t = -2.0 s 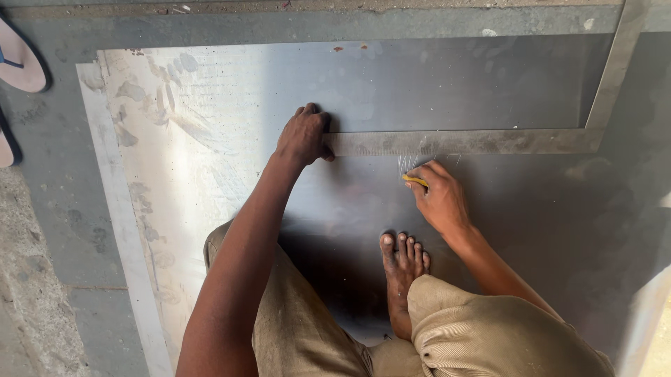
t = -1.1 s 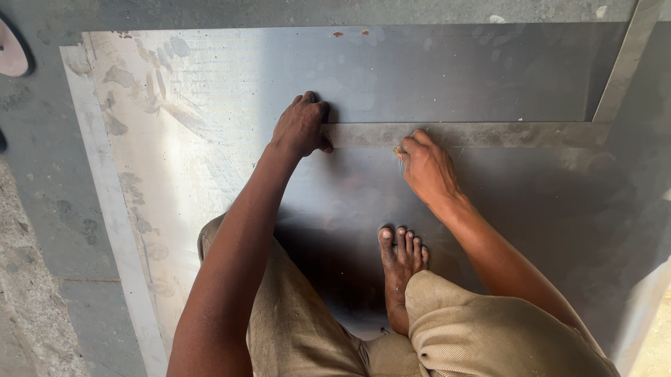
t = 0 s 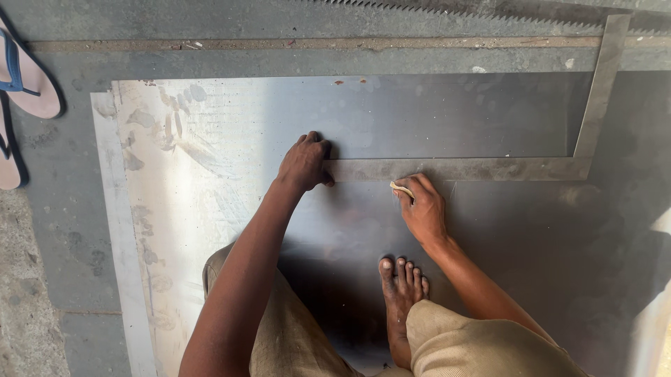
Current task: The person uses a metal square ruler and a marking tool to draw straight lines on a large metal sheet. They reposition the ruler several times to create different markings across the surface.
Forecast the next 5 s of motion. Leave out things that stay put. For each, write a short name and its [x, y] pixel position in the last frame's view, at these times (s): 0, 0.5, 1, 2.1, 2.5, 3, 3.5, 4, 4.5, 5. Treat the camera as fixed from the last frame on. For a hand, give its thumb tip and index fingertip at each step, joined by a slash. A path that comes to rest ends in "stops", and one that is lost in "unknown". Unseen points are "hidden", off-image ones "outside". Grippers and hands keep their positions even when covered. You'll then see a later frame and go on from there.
small yellow marking tool: [402, 190] [397, 185] [421, 197] [385, 189] [385, 188] [386, 188] [389, 209] [381, 185] [393, 204] [374, 187]
right hand: [397, 191]/[399, 184] [400, 187]/[399, 187] [415, 201]/[417, 193] [382, 193]/[383, 185] [388, 250]/[387, 246] [382, 190]/[383, 184] [388, 209]/[388, 203] [383, 186]/[383, 183] [385, 210]/[388, 203] [370, 190]/[371, 183]

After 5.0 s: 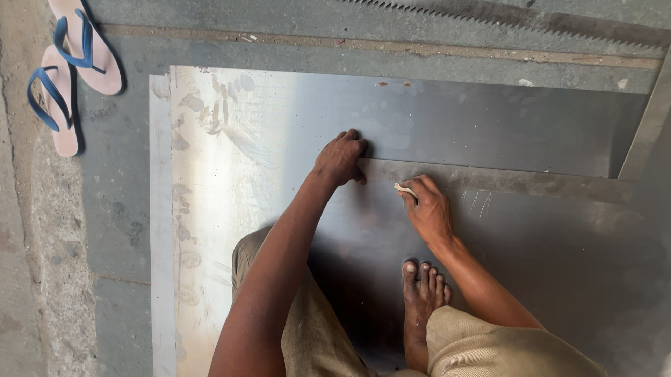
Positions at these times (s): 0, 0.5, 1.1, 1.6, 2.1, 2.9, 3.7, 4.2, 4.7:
L-shaped metal square ruler: [521, 182] [522, 181] [523, 182] [522, 183] [524, 182] [524, 181] [522, 183] [442, 177] [274, 161]
small yellow marking tool: [406, 191] [402, 190] [401, 188] [398, 191] [392, 187] [393, 221] [388, 190] [498, 147] hidden
left hand: [360, 185]/[361, 155] [362, 183]/[364, 156] [360, 184]/[362, 156] [361, 184]/[363, 155] [361, 184]/[363, 156] [362, 185]/[363, 155] [360, 187]/[361, 158] [294, 179]/[292, 158] [153, 169]/[145, 148]
right hand: [401, 193]/[402, 186] [401, 203]/[405, 200] [403, 192]/[403, 188] [392, 198]/[393, 189] [395, 188]/[394, 183] [388, 225]/[392, 222] [392, 193]/[391, 193] [491, 144]/[488, 141] outside

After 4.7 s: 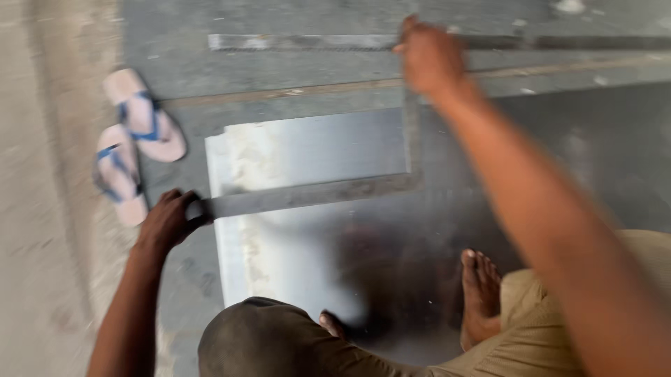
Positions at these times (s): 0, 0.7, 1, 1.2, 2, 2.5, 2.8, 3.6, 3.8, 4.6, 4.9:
L-shaped metal square ruler: [330, 192] [337, 197] [335, 200] [337, 202] [341, 196] [355, 188] stops
left hand: [212, 221]/[200, 203] [226, 221]/[221, 205] [221, 224]/[214, 215] [221, 224]/[213, 212] [236, 219]/[230, 210] [241, 214]/[233, 199] [241, 214]/[234, 197] stops
right hand: [403, 39]/[406, 15] [394, 213]/[395, 214] [395, 215]/[395, 216] [393, 215]/[393, 216] [401, 210]/[403, 213] [333, 217]/[334, 212] [272, 218]/[270, 212] [277, 217]/[283, 218] [288, 259]/[288, 255] [282, 258]/[283, 254] [266, 215]/[263, 207]

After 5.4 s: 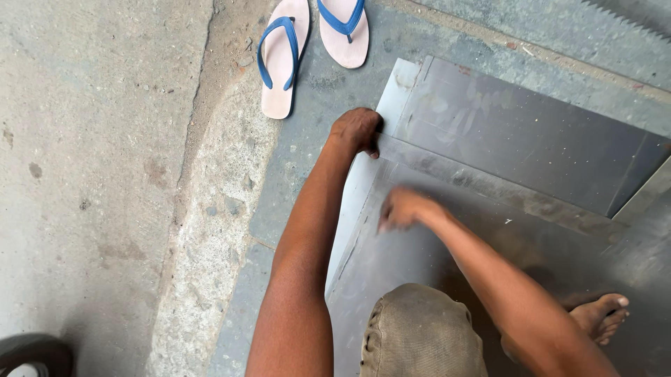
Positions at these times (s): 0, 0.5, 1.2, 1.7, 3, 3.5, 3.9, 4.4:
L-shaped metal square ruler: [516, 196] [516, 196] [516, 194] [517, 195] hidden [452, 183] stops
small yellow marking tool: [397, 169] [395, 168] [402, 170] [400, 167] [596, 209] [580, 129] [578, 103] [577, 71]
right hand: [383, 218]/[382, 216] [397, 170]/[398, 167] [398, 173]/[401, 166] [395, 164]/[396, 160] [604, 210]/[592, 210] [565, 137]/[554, 133] [546, 95]/[537, 93] [561, 75]/[547, 71]

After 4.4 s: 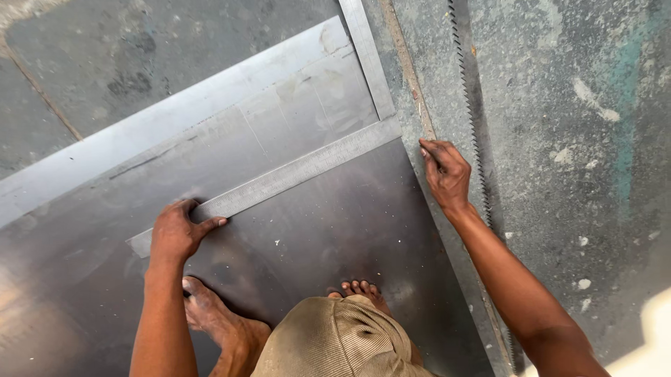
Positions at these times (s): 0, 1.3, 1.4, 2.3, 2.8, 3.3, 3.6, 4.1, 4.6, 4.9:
L-shaped metal square ruler: [297, 172] [297, 171] [298, 171] [297, 170] [299, 171] [302, 170] [303, 170] [281, 138] outside [177, 109]
small yellow marking tool: [433, 158] [394, 151] [394, 151] [385, 156] [374, 154] [383, 161] [373, 155] hidden hidden hidden
left hand: [226, 222]/[200, 204] [227, 226]/[196, 209] [227, 226]/[196, 209] [228, 223]/[200, 208] [230, 224]/[199, 208] [229, 221]/[201, 204] [229, 222]/[200, 207] [187, 177]/[161, 194] [62, 71]/[51, 114] [137, 200]/[141, 228]
right hand: [424, 153]/[419, 143] [390, 155]/[389, 145] [391, 154]/[389, 145] [383, 166]/[383, 159] [378, 158]/[376, 153] [382, 173]/[378, 167] [378, 160]/[376, 154] [369, 220]/[369, 219] [374, 237]/[372, 234] [365, 239]/[362, 237]

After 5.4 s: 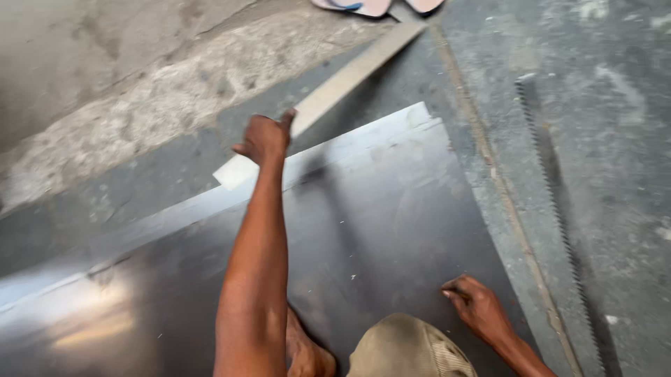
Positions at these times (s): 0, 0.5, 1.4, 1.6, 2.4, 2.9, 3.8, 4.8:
L-shaped metal square ruler: [341, 84] [378, 228] [378, 228] [382, 226] [390, 221] stops
small yellow marking tool: hidden hidden hidden hidden hidden [377, 257] [359, 245] hidden
left hand: [298, 112]/[278, 134] [303, 248]/[282, 250] [292, 275]/[279, 253] [293, 275]/[278, 251] [296, 271]/[282, 249] [301, 270]/[287, 247] [306, 265]/[291, 244] [306, 262]/[295, 243]
right hand: [447, 291]/[445, 287] [455, 256]/[451, 252] [433, 223]/[432, 223] [434, 221]/[433, 221] [412, 231]/[410, 226] [376, 260]/[373, 251] [363, 251]/[367, 251] [384, 289]/[383, 287]

